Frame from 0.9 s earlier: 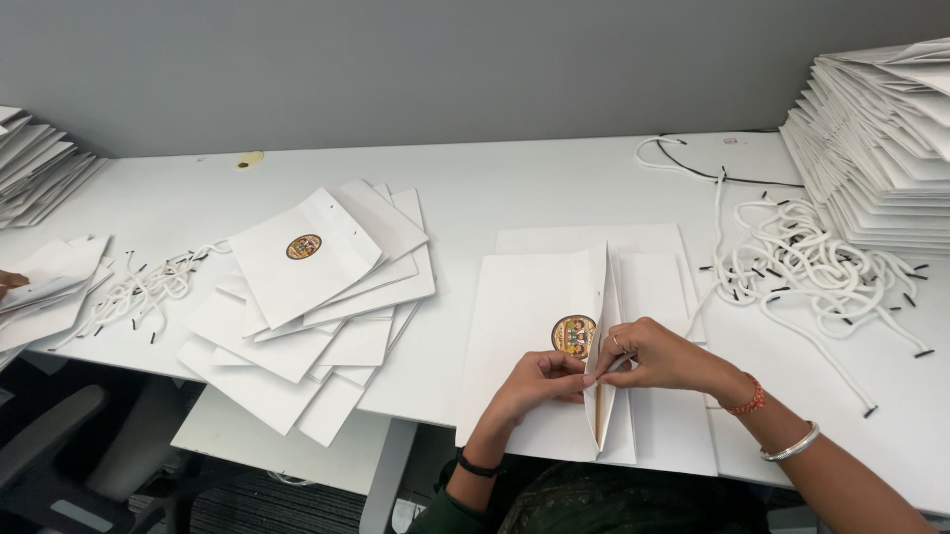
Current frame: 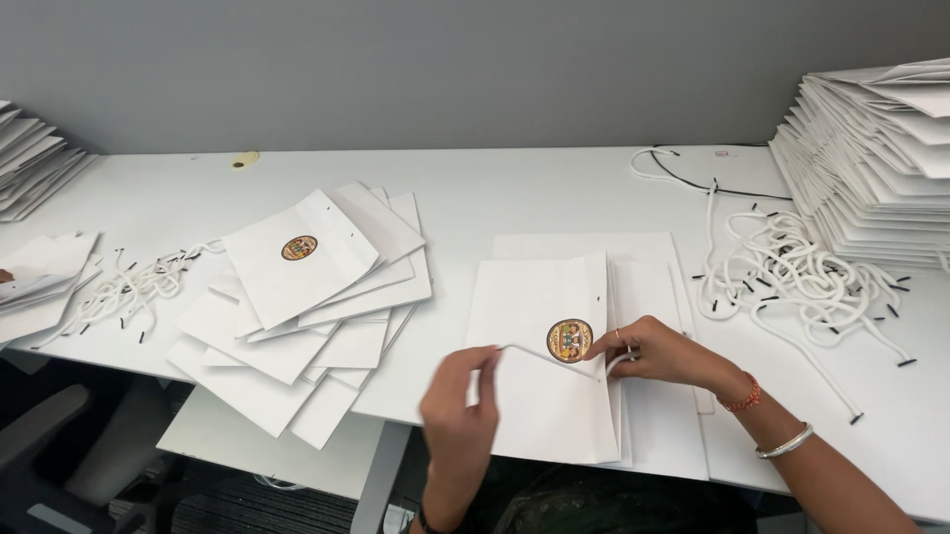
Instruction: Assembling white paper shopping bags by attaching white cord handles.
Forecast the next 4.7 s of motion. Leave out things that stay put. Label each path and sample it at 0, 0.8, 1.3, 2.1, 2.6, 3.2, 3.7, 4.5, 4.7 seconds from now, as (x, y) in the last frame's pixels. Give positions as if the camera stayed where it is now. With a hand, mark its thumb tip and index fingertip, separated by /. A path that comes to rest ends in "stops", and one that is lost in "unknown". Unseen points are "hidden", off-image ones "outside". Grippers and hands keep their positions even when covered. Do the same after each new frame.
white paper bag with round logo: (546, 353) (559, 356) (554, 354) (554, 352) (551, 351) (551, 351) (538, 346) (621, 353) (618, 348)
white cord handle with black tips: (522, 352) (538, 385) (538, 399) (541, 392) (540, 392) (539, 380) (533, 291) (584, 306) (580, 306)
white cord handle with black tips: hidden hidden hidden hidden hidden hidden (714, 272) (740, 246) (679, 260)
left hand: (494, 360)/(488, 358) (551, 289)/(549, 283) (602, 304)/(595, 301) (598, 304)/(602, 297) (591, 303)/(606, 292) (585, 297)/(590, 290) (600, 311)/(560, 278) (602, 329)/(585, 286) (599, 333)/(587, 302)
right hand: (609, 377)/(584, 359) (622, 322)/(611, 285) (622, 313)/(624, 293) (617, 310)/(613, 300) (616, 310)/(610, 302) (628, 290)/(627, 304) (689, 269)/(697, 262) (749, 246)/(747, 240) (703, 253)/(699, 245)

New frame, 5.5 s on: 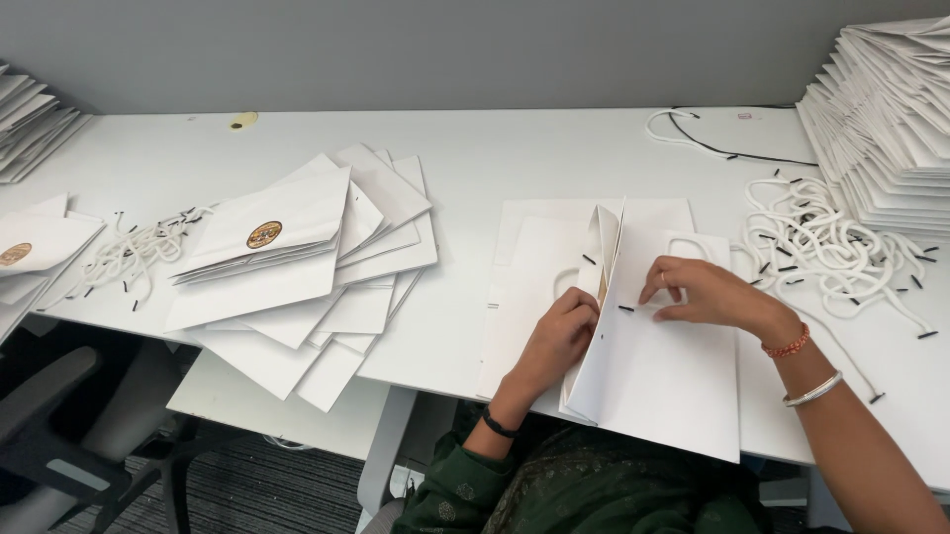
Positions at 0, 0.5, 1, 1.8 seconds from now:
white cord handle with black tips: (675, 246) (668, 247) (663, 277) (667, 273)
right hand: (652, 321)/(648, 308) (637, 314)/(635, 307) (631, 338)/(632, 338) (615, 335)/(617, 333)

